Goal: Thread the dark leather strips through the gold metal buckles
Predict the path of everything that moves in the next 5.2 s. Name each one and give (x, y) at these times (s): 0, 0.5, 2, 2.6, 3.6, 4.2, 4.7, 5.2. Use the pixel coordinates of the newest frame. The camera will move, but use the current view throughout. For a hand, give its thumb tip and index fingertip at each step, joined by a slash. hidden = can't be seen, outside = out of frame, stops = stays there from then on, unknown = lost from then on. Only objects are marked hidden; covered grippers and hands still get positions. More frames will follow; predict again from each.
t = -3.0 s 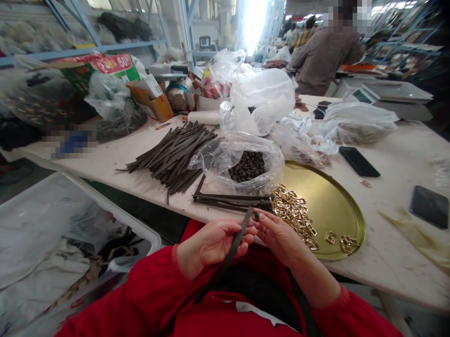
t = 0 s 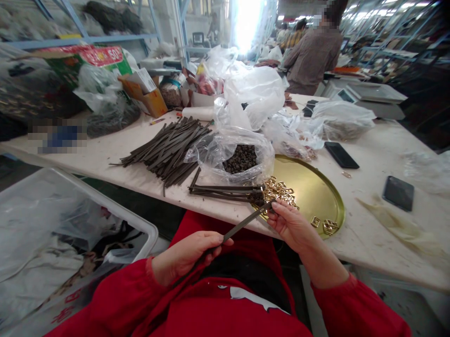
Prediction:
dark leather strip: (226, 237) (220, 226) (218, 243) (237, 224) (245, 226) (246, 216) (245, 207) (249, 199)
small dark leather loop: (271, 205) (265, 205) (266, 216) (246, 220) hidden hidden hidden hidden
left hand: (227, 237)/(232, 248) (217, 233)/(222, 220) (216, 246)/(224, 235) (233, 227)/(233, 236) (240, 232)/(237, 214) (245, 222)/(244, 232) (245, 213)/(242, 222) (249, 204)/(249, 212)
right hand: (273, 205)/(275, 203) (268, 204)/(265, 201) (268, 211)/(269, 211) (249, 216)/(247, 214) (237, 232)/(238, 236) (278, 191)/(276, 191) (280, 181)/(280, 183) (253, 210)/(247, 205)

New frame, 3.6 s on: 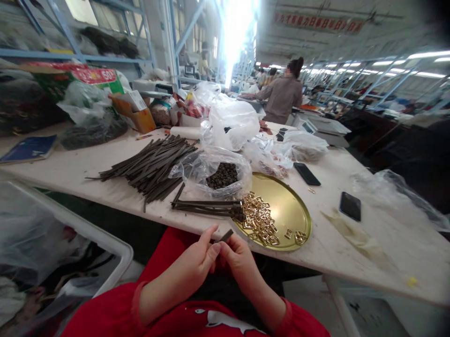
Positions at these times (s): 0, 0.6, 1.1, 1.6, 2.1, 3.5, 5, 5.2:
dark leather strip: (224, 239) (226, 230) (225, 221) (227, 213) (218, 218) (228, 221) (225, 228) (226, 230)
gold metal buckle: hidden hidden hidden (232, 222) (226, 227) (229, 228) (219, 236) (220, 239)
left hand: (219, 244)/(217, 228) (224, 235)/(224, 246) (225, 226)/(222, 236) (227, 217)/(227, 224) (219, 223)/(220, 229) (227, 227)/(224, 236) (220, 239)/(221, 239) (221, 240)/(220, 242)
right hand: (216, 244)/(217, 249) (256, 206)/(254, 206) (258, 196)/(258, 198) (231, 222)/(227, 219) (228, 235)/(227, 219) (229, 232)/(233, 226) (221, 234)/(218, 233) (221, 233)/(221, 235)

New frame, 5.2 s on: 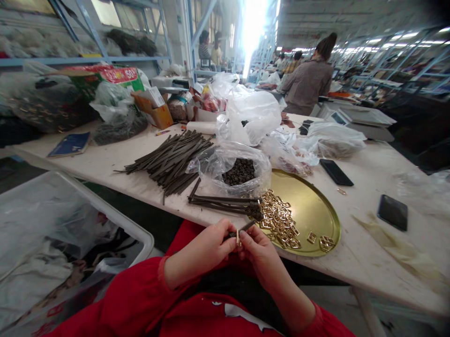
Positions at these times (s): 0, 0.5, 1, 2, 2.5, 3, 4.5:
dark leather strip: (243, 228) (246, 227) (245, 226) (249, 250) (247, 243) (247, 243) (243, 247)
gold metal buckle: (238, 238) (238, 233) (238, 233) (245, 251) (241, 243) stops
left hand: (238, 239)/(237, 241) (240, 234)/(238, 245) (238, 234)/(235, 244) (245, 251)/(247, 263) (241, 246)/(241, 258) (242, 247)/(240, 258) (238, 248)/(242, 262)
right hand: (239, 232)/(239, 234) (243, 230)/(245, 235) (244, 230)/(245, 231) (252, 246)/(249, 250) (252, 238)/(244, 248) (247, 245)/(247, 240) (250, 248)/(245, 243)

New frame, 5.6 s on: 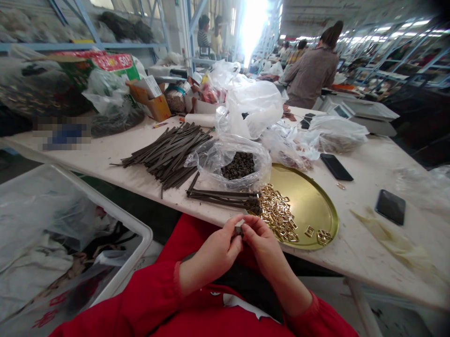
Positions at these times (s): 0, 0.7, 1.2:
dark leather strip: (238, 230) (234, 226) (224, 202)
gold metal buckle: (240, 225) (237, 227) (232, 203)
left hand: (240, 237)/(242, 216) (239, 230)/(243, 232) (231, 201)/(230, 205)
right hand: (244, 226)/(245, 221) (239, 219)/(242, 214) (241, 168)/(239, 168)

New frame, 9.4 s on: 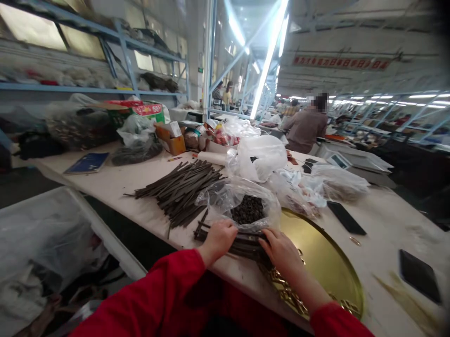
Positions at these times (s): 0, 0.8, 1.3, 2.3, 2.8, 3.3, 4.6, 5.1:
dark leather strip: hidden (185, 226) (200, 285) (210, 249) (222, 255) (220, 271) (218, 272) (216, 269)
small dark leather loop: hidden hidden hidden hidden (245, 228) (249, 244) (242, 234) (245, 237)
left hand: (237, 234)/(236, 240) (198, 209)/(196, 213) (188, 312)/(187, 331) (222, 238)/(230, 234) (230, 247)/(239, 246) (235, 257)/(246, 255) (235, 250)/(240, 257) (231, 257)/(230, 261)
right hand: (261, 240)/(260, 234) (252, 243)/(251, 233) (232, 240)/(225, 245) (248, 213)/(244, 209) (245, 229)/(243, 223) (251, 242)/(249, 238) (243, 234)/(243, 237) (248, 235)/(247, 234)

